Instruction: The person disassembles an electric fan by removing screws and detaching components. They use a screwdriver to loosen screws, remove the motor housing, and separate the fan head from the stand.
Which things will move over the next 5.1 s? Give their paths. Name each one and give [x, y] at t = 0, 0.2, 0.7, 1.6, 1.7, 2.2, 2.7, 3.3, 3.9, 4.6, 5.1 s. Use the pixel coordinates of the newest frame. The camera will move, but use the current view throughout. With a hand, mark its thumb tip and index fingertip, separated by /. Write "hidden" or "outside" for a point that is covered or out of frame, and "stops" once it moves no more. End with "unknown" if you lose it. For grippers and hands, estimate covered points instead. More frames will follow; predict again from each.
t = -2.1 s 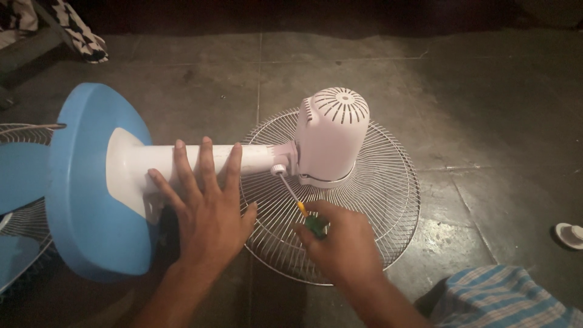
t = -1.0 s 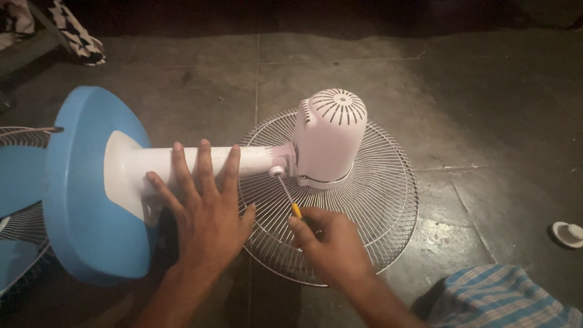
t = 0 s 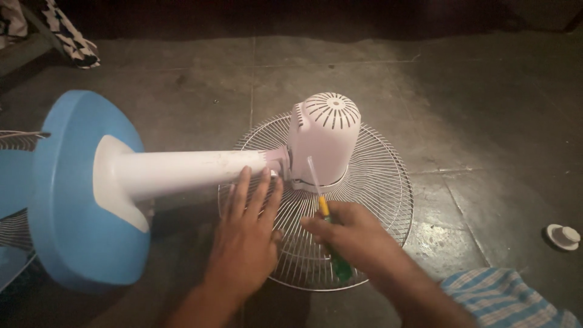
green-handled screwdriver: [326, 217] [329, 198] [295, 202] [364, 185] [350, 192] [364, 185] [466, 202] [475, 231] [475, 231] [473, 226] [472, 223]
left hand: [281, 230]/[278, 175] [278, 229]/[275, 171] [275, 250]/[264, 180] [295, 217]/[267, 173] [293, 205]/[291, 187] [349, 245]/[334, 207] [475, 276]/[455, 253] [497, 266]/[473, 255] [509, 260]/[474, 250] [245, 190]/[236, 167] [255, 183]/[257, 155]
right hand: [306, 221]/[311, 233] [304, 196]/[304, 205] [279, 207]/[275, 193] [363, 205]/[345, 173] [345, 216]/[327, 183] [366, 198]/[353, 174] [472, 217]/[455, 189] [473, 238]/[474, 237] [472, 239]/[472, 236] [393, 199]/[389, 202] [270, 163]/[277, 163]

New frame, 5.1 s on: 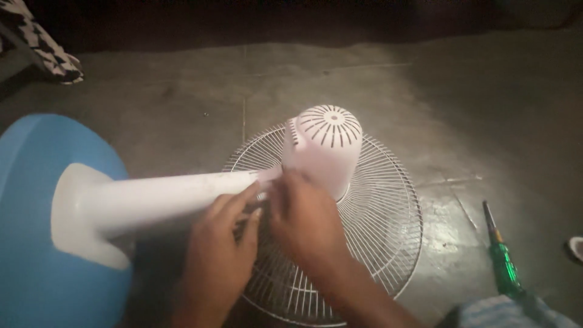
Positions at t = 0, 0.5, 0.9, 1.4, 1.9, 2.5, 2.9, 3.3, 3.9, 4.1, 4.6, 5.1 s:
metal bolt with white plastic head: [261, 194] [262, 193] [265, 192] [267, 199] [266, 204] [259, 217] [257, 216] [264, 210] [294, 217] [316, 223] [362, 220] [569, 238]
left hand: [256, 214]/[256, 181] [261, 208]/[258, 186] [262, 205]/[254, 194] [257, 216]/[253, 196] [265, 222]/[264, 203] [242, 215]/[248, 214] [233, 215]/[244, 214] [228, 218]/[242, 210] [276, 248]/[285, 238] [289, 246]/[291, 232] [347, 238]/[345, 218] outside/[571, 243]
right hand: [271, 189]/[279, 187] [271, 189]/[261, 197] [259, 197]/[272, 195] [257, 207]/[272, 189] [250, 220]/[278, 213] [261, 225]/[275, 215] [258, 219]/[269, 204] [270, 221]/[270, 199] [305, 201]/[302, 199] [339, 216]/[337, 208] [405, 259]/[381, 235] outside

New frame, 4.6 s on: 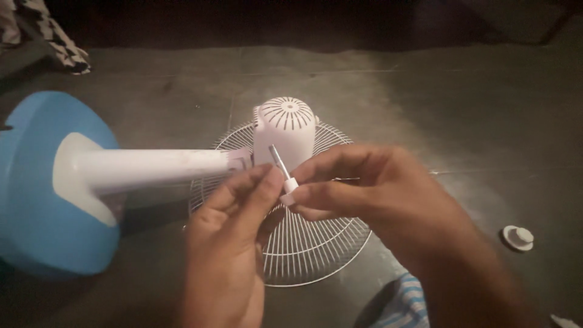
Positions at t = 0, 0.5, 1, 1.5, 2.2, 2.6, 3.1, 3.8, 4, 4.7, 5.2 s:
metal bolt with white plastic head: [284, 173] [458, 175] outside [559, 182] hidden hidden hidden [519, 175] stops
left hand: [268, 181]/[274, 172] [435, 220]/[422, 189] [539, 206]/[520, 184] [506, 232]/[499, 229] [515, 269]/[464, 223] [529, 271]/[468, 224] [516, 262]/[465, 218] [508, 257]/[460, 218] [504, 257]/[463, 219] [500, 248]/[462, 221] [470, 229]/[444, 195]
right hand: [307, 198]/[300, 186] [462, 218]/[441, 199] [537, 216]/[525, 206] [502, 232]/[500, 232] [494, 258]/[488, 253] [486, 237]/[492, 244] [483, 233]/[493, 243] [482, 225]/[506, 238] [478, 221]/[510, 211] [475, 223]/[499, 219] [459, 205]/[483, 182]

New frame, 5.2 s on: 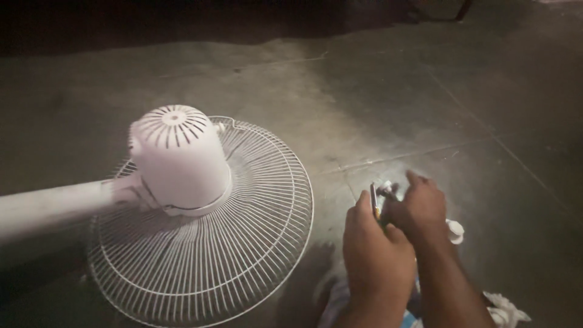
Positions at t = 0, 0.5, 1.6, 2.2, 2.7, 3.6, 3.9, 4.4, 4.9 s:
metal bolt with white plastic head: [389, 191] [386, 198] [374, 193] stops
white fan stand with blue base: [23, 215] [23, 215] outside outside outside outside outside outside outside
white fan motor head with wire grille: [185, 179] [185, 179] [190, 167] [192, 168] [188, 167] [183, 167] [183, 168] [180, 174] [177, 155]
left hand: [392, 230]/[366, 195] [299, 222]/[274, 180] [53, 231]/outside [48, 239]/[10, 184] outside outside outside outside outside
right hand: [390, 197]/[410, 171] [386, 197]/[398, 192] [176, 209]/[215, 141] [162, 194]/[212, 151] [161, 194]/[209, 151] [163, 189]/[240, 114] [164, 197]/[199, 135] [157, 197]/[198, 147] [153, 175]/[195, 143]

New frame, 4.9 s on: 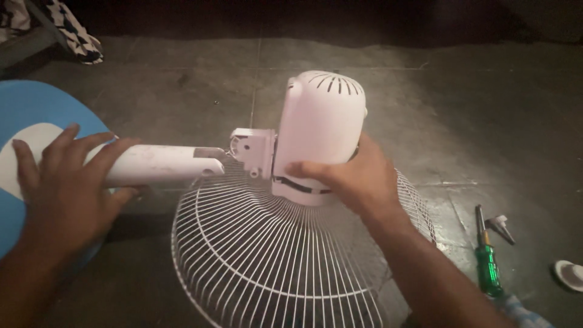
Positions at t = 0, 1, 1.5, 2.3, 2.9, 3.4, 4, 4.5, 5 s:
white fan stand with blue base: [50, 166] [58, 183] [125, 188] [77, 178] [38, 173] [60, 160] [81, 171] [72, 182] [79, 184]
white fan motor head with wire grille: [315, 153] [325, 151] [313, 122] [333, 125] [343, 162] [339, 165] [340, 166] [334, 169] [332, 174]
small white plastic oscillation knob: hidden hidden hidden hidden hidden hidden [398, 125] [384, 126] [384, 133]
left hand: [131, 197]/[124, 142] [144, 189]/[108, 134] [149, 165]/[104, 132] [168, 178]/[148, 116] [151, 194]/[156, 131] [137, 190]/[164, 130] [172, 205]/[173, 141] [265, 265]/[166, 214] [216, 188]/[189, 207]
right hand: [295, 169]/[328, 142] [301, 169]/[331, 137] [273, 146]/[331, 102] [311, 159]/[365, 68] [320, 182]/[363, 137] [318, 187]/[372, 144] [318, 188]/[373, 142] [364, 221]/[405, 133] [354, 234]/[392, 161]

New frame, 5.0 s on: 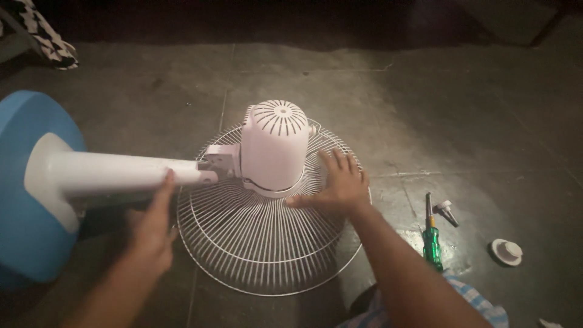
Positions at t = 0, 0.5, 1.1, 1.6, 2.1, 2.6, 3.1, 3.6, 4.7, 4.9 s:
white fan stand with blue base: [62, 176] [83, 147] [107, 111] [95, 134] stops
white fan motor head with wire grille: [273, 164] [273, 164] [269, 163] [271, 165] [277, 166] [273, 162] [273, 157] [275, 147] [290, 157] [290, 157]
small white plastic oscillation knob: [312, 130] [310, 140] [295, 154] [302, 153] [294, 158] [287, 154] hidden hidden [325, 179] [316, 173]
left hand: [174, 177]/[157, 195] [196, 136]/[172, 144] [207, 128]/[194, 139] [278, 125]/[227, 122] [287, 139]/[242, 115] [278, 146]/[236, 119] [273, 147]/[234, 121] [272, 125]/[231, 103] [256, 156]/[224, 152] [275, 182]/[277, 184]
right hand: [289, 210]/[325, 152] [275, 207]/[329, 167] [285, 220]/[326, 181] [320, 161]/[319, 145] [302, 153]/[298, 148] [287, 155]/[289, 158] [286, 147]/[292, 161] [276, 186]/[290, 196] [331, 170]/[322, 167] [330, 168]/[322, 167]

